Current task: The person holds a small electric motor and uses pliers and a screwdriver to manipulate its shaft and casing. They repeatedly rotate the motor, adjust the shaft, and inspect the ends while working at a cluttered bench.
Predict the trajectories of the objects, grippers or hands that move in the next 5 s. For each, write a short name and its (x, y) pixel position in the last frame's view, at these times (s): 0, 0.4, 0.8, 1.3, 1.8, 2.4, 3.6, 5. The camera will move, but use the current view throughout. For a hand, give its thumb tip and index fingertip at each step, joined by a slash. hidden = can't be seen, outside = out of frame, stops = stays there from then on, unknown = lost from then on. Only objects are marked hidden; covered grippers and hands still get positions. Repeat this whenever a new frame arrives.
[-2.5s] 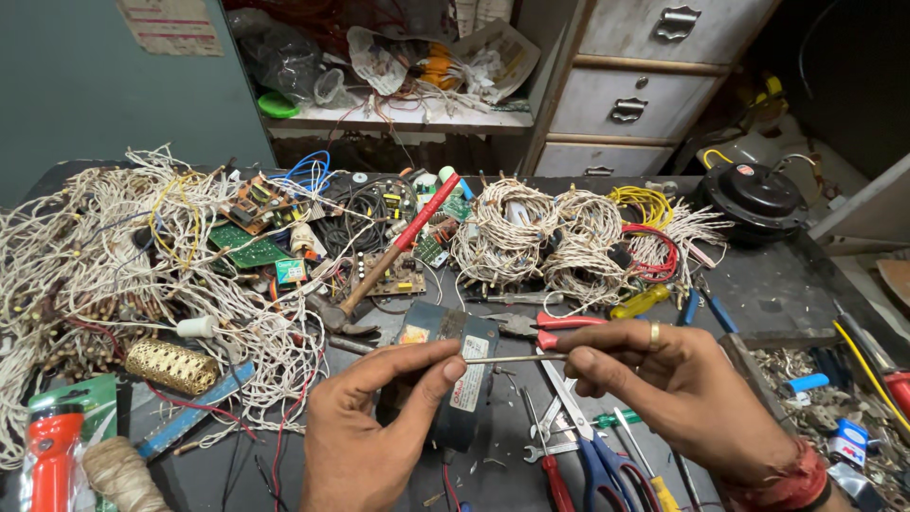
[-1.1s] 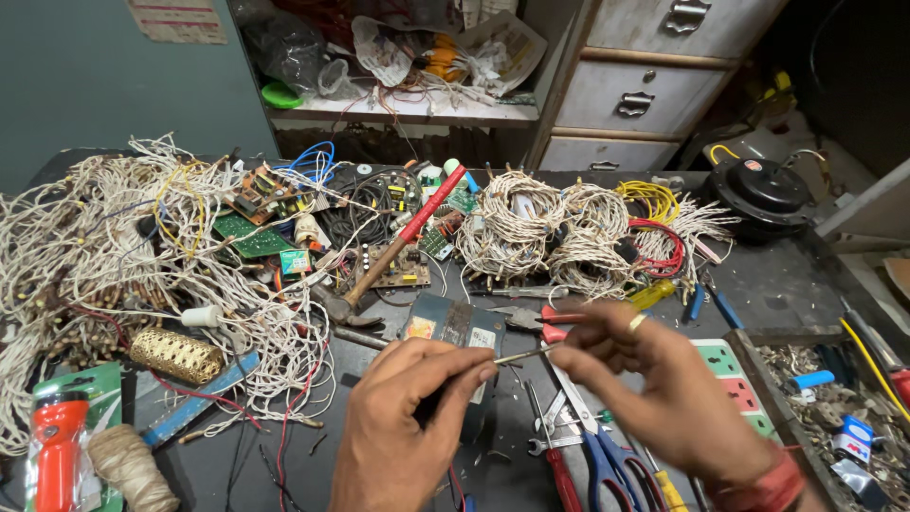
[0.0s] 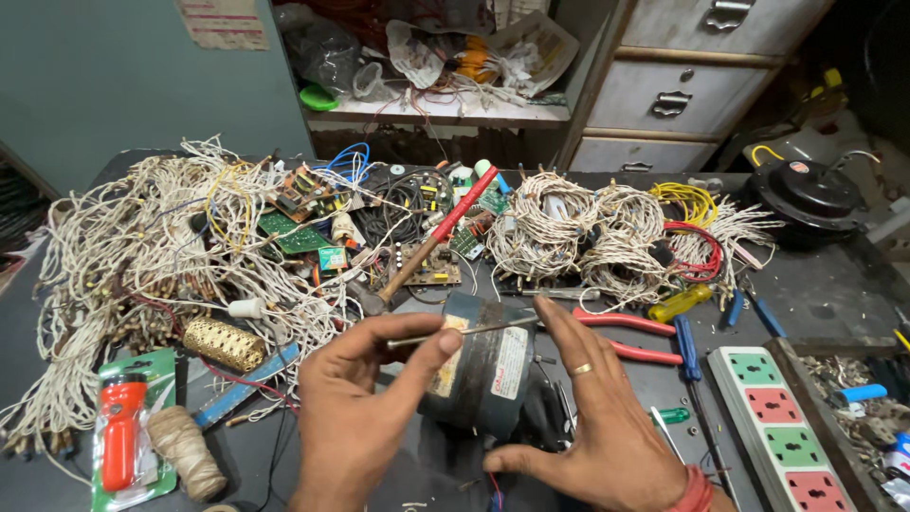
blue-grey electric motor: (481, 364) (475, 362) (482, 358) (541, 362) (544, 349) (537, 350) (536, 345) (516, 364)
long thin metal bolt: (462, 331) (375, 331) (325, 322) (374, 353) (435, 375) (447, 372) hidden (440, 413)
left hand: (449, 345)/(441, 325) (371, 314)/(385, 320) (321, 304)/(351, 308) (394, 344)/(414, 328) (470, 368)/(485, 342) (482, 376)/(492, 352) (493, 363)/(480, 323) (447, 349)/(449, 350)
right hand: (496, 467)/(553, 295) (479, 440)/(539, 298) (495, 401)/(516, 317) (632, 333)/(548, 303) (628, 327)/(536, 314) (614, 326)/(529, 311) (603, 315)/(527, 310) (548, 308)/(512, 321)

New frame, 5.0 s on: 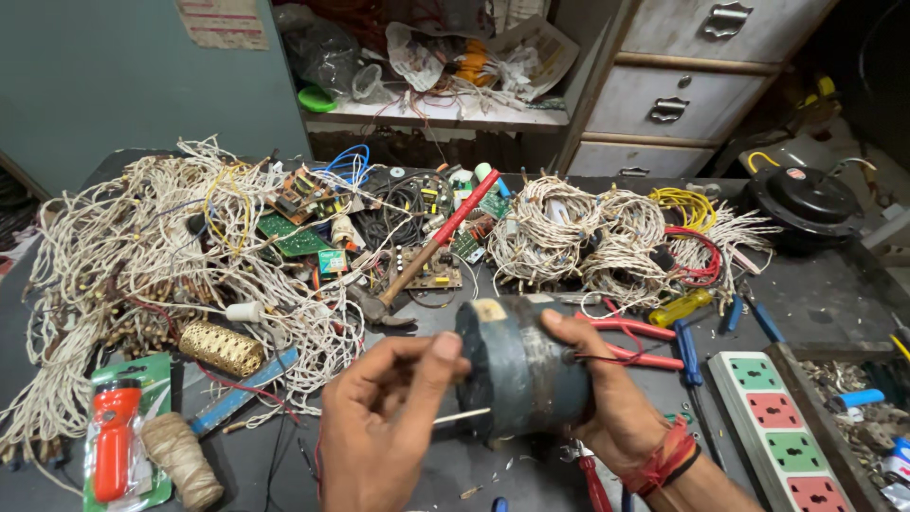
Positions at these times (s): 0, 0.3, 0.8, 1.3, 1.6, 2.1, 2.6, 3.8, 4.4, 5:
blue-grey electric motor: (522, 366) (502, 383) (480, 361) (480, 368) (483, 364) (489, 364) stops
long thin metal bolt: (458, 417) (462, 454) (496, 462) stops
left hand: (453, 351)/(455, 352) (488, 374)/(449, 313) (486, 349)/(426, 306) (488, 353)/(426, 321) (482, 348)/(423, 322) (481, 339)/(427, 321) (481, 343)/(431, 323) (486, 348)/(431, 327) stops
right hand: (554, 309)/(516, 322) (519, 330)/(490, 352) (495, 277)/(486, 317) (613, 410)/(642, 396) (647, 411)/(641, 354) (633, 366)/(649, 317) (649, 464)/(636, 411) (566, 461)/(574, 409) (564, 456)/(576, 407) (596, 458)/(606, 409)

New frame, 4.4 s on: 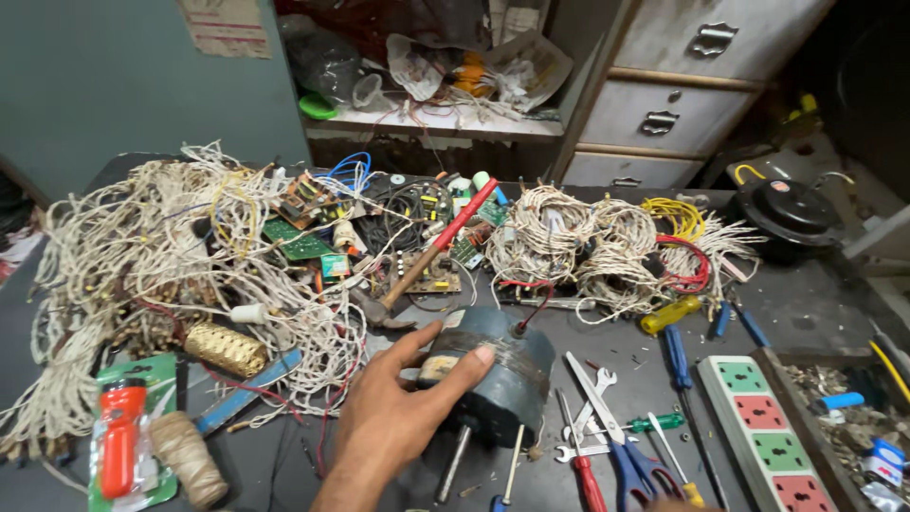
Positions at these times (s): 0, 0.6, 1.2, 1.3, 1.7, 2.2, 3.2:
blue-grey electric motor: (488, 374) (489, 374) (490, 369) (491, 367) (491, 384) (487, 385) (492, 399)
long thin metal bolt: (513, 464) (513, 464) (513, 464) (513, 464) (513, 464) (541, 309) (567, 339)
red-handled pliers: hidden hidden (718, 387) (706, 375) (639, 370) (621, 368) (579, 363)
left hand: (491, 353)/(435, 329) (486, 354)/(432, 327) (484, 360)/(437, 303) (485, 360)/(431, 313) (509, 388)/(421, 399) (525, 411)/(453, 414) (514, 461)/(428, 336)
right hand: (560, 458)/(571, 410) (591, 460)/(601, 412) (725, 405)/(739, 374) (705, 411)/(725, 380) (630, 415)/(670, 375) (575, 319)/(558, 319) (609, 365)/(632, 342)

